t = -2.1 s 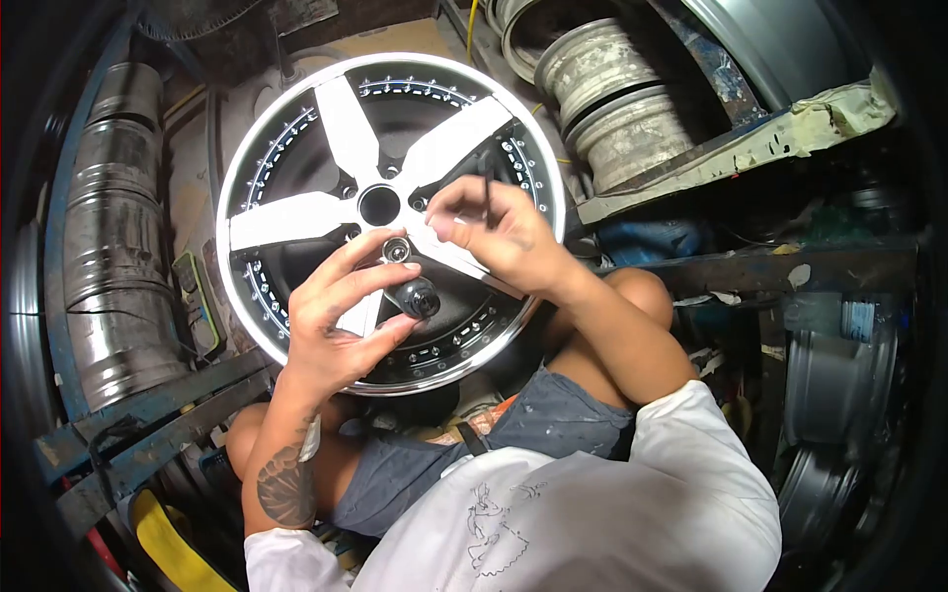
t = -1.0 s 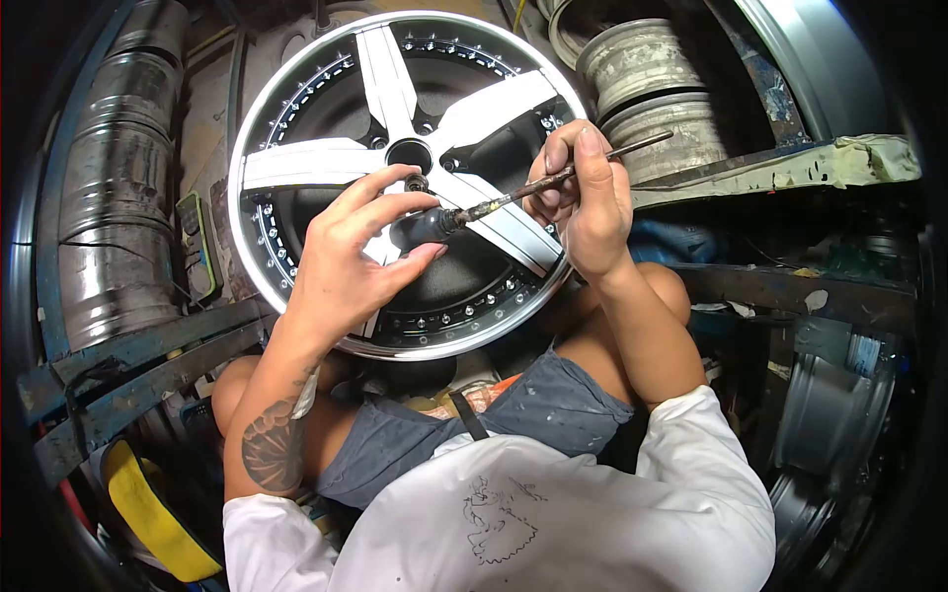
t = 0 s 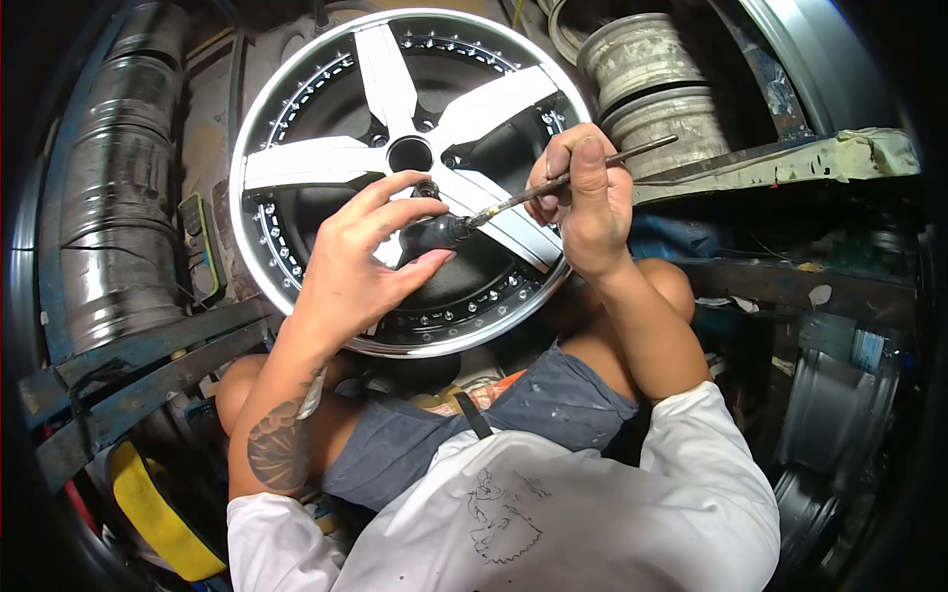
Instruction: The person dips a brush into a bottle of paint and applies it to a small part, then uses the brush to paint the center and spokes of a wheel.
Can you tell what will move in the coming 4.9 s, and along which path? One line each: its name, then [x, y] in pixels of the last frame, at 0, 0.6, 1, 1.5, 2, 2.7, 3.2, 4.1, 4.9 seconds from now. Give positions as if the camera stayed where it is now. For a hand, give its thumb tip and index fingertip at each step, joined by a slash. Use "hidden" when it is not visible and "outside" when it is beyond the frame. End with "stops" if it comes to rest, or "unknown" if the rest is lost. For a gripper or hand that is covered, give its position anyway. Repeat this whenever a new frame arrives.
small black paint bottle: [432, 234] [437, 239] [430, 217] [424, 214] [421, 212] [411, 205] [413, 210] [416, 216] [425, 221]
thin paintbrush: [563, 182] [543, 194] [516, 199] [508, 201] [507, 198] [522, 175] [549, 171] [559, 186] [544, 203]
small black bottle cap: [425, 191] [429, 194] [407, 176] [406, 172] [399, 171] [386, 169] [389, 173] [395, 177] [407, 181]
left hand: [439, 256]/[441, 208] [440, 259]/[446, 210] [422, 237]/[426, 192] [422, 231]/[427, 187] [415, 226]/[419, 184] [410, 223]/[408, 180] [411, 229]/[412, 185] [414, 235]/[414, 190] [421, 241]/[423, 196]
right hand: [591, 141]/[554, 172] [518, 184]/[514, 189] [487, 206]/[494, 198] [473, 208]/[480, 190] [471, 204]/[476, 195] [542, 158]/[534, 162] [582, 140]/[569, 150] [607, 151]/[586, 163] [561, 179]/[556, 181]

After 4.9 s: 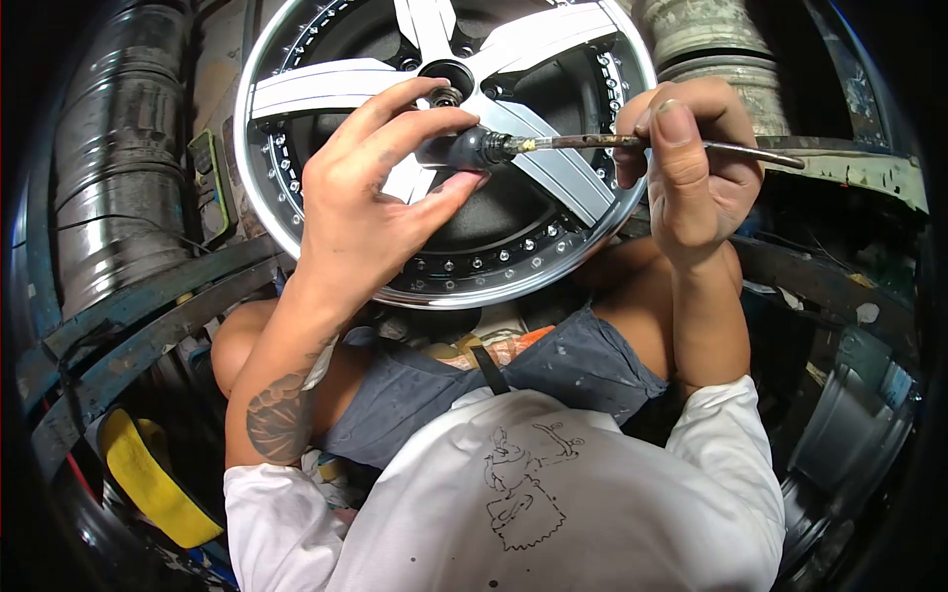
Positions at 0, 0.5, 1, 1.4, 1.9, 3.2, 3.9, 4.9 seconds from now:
small black paint bottle: [464, 149] [472, 154] [456, 153] [462, 146] [485, 174] [460, 153] stops
thin paintbrush: [634, 142] [589, 149] [570, 149] [575, 151] [588, 145] [649, 111] [648, 166] [555, 116]
small black bottle cap: [443, 98] [448, 103] [431, 97] [430, 92] [469, 120] [437, 106] stops
left hand: [456, 175]/[464, 117] [459, 177]/[471, 118] [446, 168]/[457, 115] [445, 164]/[450, 109] [496, 195]/[490, 140] [459, 173]/[458, 123] stops
right hand: [663, 115]/[650, 117] [538, 155]/[550, 146] [547, 153]/[557, 127] [541, 162]/[550, 132] [533, 149]/[542, 137] [727, 76]/[675, 89] [692, 139]/[656, 137] [531, 96]/[542, 122]

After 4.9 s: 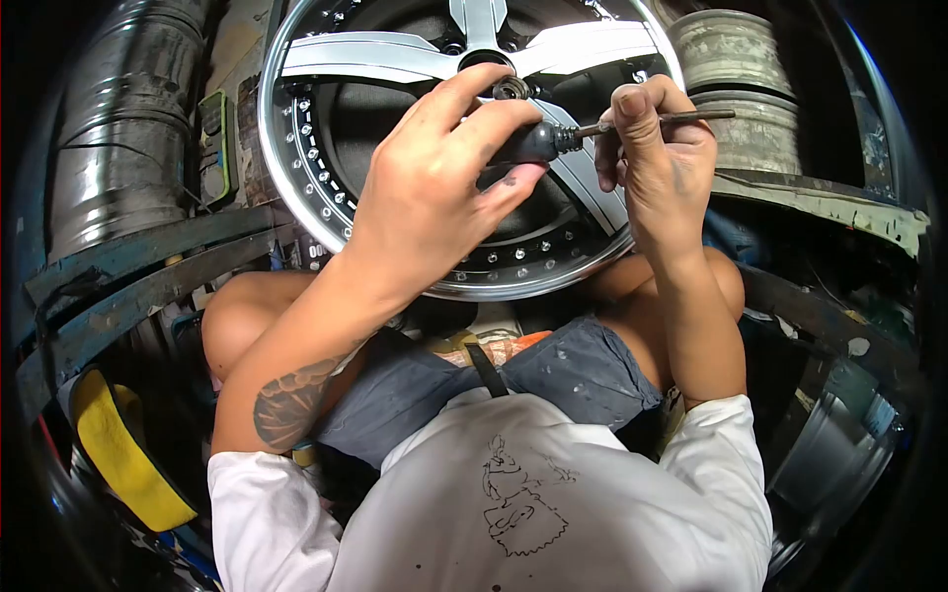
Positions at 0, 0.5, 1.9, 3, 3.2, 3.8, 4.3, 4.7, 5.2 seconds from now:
small black paint bottle: [530, 144] [511, 144] [541, 167] [513, 159] [514, 158] [514, 162] [520, 168] [530, 181] [527, 149]
thin paintbrush: [630, 123] [617, 141] [650, 116] [692, 131] [700, 135] [711, 143] [712, 176] [659, 154] [611, 105]
left hand: [517, 165]/[532, 110] [518, 171]/[525, 108] [539, 144]/[556, 163] [524, 198]/[531, 142] [522, 202]/[529, 141] [515, 204]/[532, 141] [529, 211]/[534, 153] [533, 181]/[534, 167] [535, 168]/[524, 139]
right hand: [617, 99]/[611, 126] [587, 141]/[594, 127] [665, 94]/[626, 110] [767, 127]/[714, 114] [776, 133]/[725, 117] [796, 146]/[744, 127] [759, 192]/[705, 148] [681, 144]/[639, 139] [638, 70]/[611, 103]

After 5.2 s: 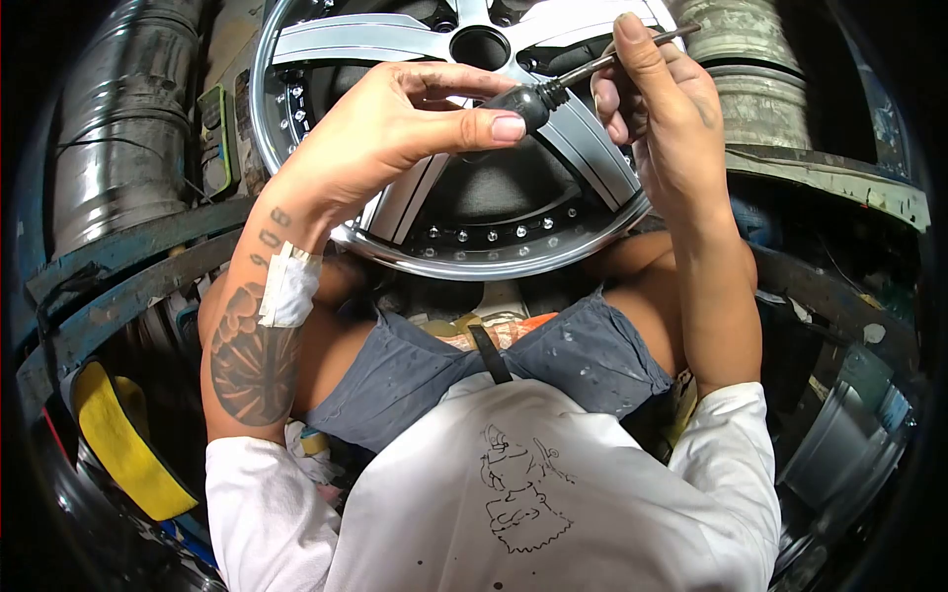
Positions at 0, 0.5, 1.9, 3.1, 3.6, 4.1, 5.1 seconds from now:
small black paint bottle: [512, 112] [494, 104] [493, 96] [474, 87] [475, 94] [472, 96] [499, 143]
thin paintbrush: [600, 64] [616, 64] [603, 54] [673, 51] [678, 58] [681, 61] [615, 85]
left hand: [519, 130]/[511, 105] [490, 94]/[502, 89] [499, 119]/[502, 77] [474, 115]/[482, 62] [481, 125]/[486, 70] [478, 131]/[484, 72] [505, 126]/[522, 129]
right hand: [625, 25]/[600, 62] [633, 60]/[590, 57] [600, 48]/[576, 62] [724, 49]/[688, 40] [735, 52]/[697, 45] [744, 50]/[706, 48] [604, 79]/[586, 85]

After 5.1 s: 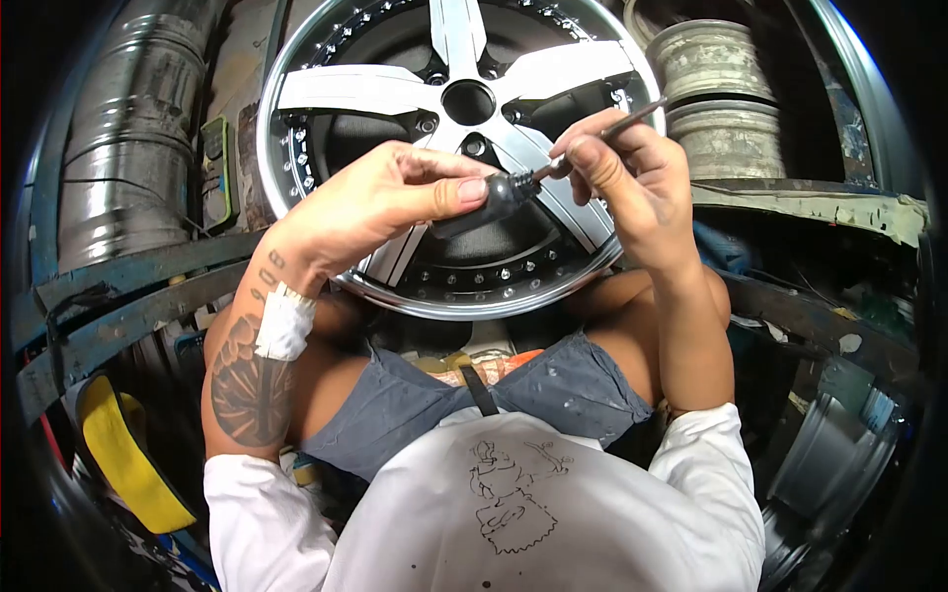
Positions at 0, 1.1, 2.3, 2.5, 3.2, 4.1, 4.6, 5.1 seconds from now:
small black paint bottle: [483, 204] [477, 185] [482, 179] [483, 153] [463, 146] [456, 141] [460, 144] [461, 151]
thin paintbrush: [581, 151] [567, 127] [586, 130] [579, 120] [609, 120] [646, 127] [647, 135] [651, 139]
left hand: [487, 192]/[502, 190] [466, 146]/[495, 178] [476, 143]/[499, 163] [478, 136]/[490, 136] [449, 116]/[475, 121] [432, 111]/[465, 115] [435, 113]/[470, 117] [433, 120]/[468, 124]
right hand: [570, 148]/[557, 151] [574, 120]/[554, 124] [585, 124]/[558, 132] [582, 107]/[555, 120] [638, 100]/[604, 111] [724, 116]/[683, 111] [724, 130]/[682, 118] [723, 141]/[685, 114]

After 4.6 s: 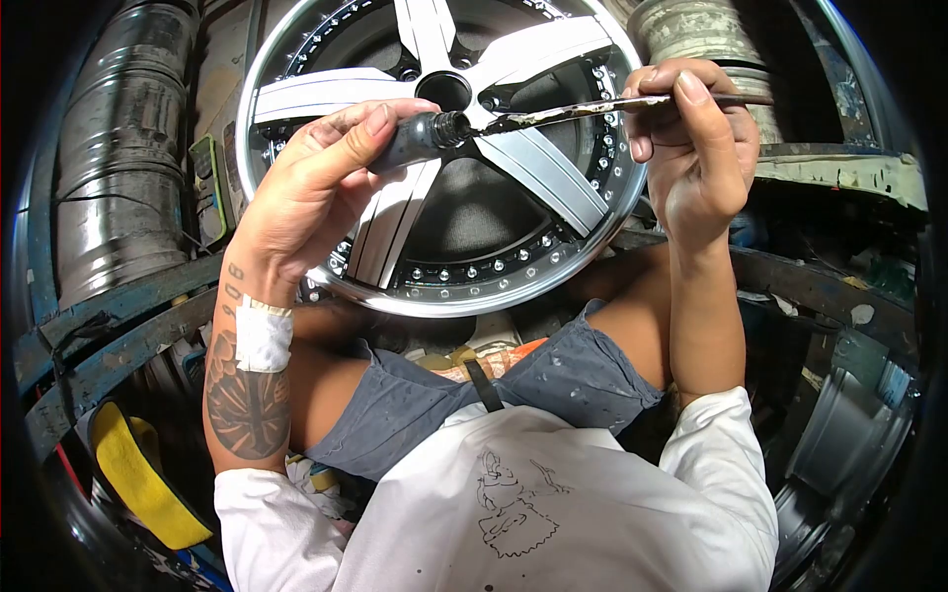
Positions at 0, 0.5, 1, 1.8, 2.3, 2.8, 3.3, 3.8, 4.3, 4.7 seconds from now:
small black paint bottle: [419, 139] [421, 146] [416, 148] [426, 142] [472, 193] [496, 214] [485, 201] [479, 191] [473, 188] [478, 200]
thin paintbrush: [618, 105] [622, 109] [625, 110] [598, 109] [586, 68] [566, 84] [556, 87] [550, 86] [550, 83] [537, 80]
small black bottle cap: hidden hidden hidden hidden hidden [504, 188] [501, 182] [491, 173] [487, 169] hidden
left hand: [385, 111]/[429, 110] [385, 119]/[428, 117] [386, 119]/[428, 120] [398, 111]/[436, 119] [455, 169]/[480, 189] [487, 201]/[510, 208] [481, 187]/[503, 199] [472, 180]/[497, 185] stops
right hand: [704, 90]/[655, 82] [703, 102]/[657, 77] [708, 101]/[662, 80] [662, 84]/[625, 88] [660, 63]/[602, 59] [584, 74]/[574, 74] [547, 89]/[537, 81] [538, 87]/[535, 83] [541, 88]/[546, 75] [566, 68]/[547, 69]

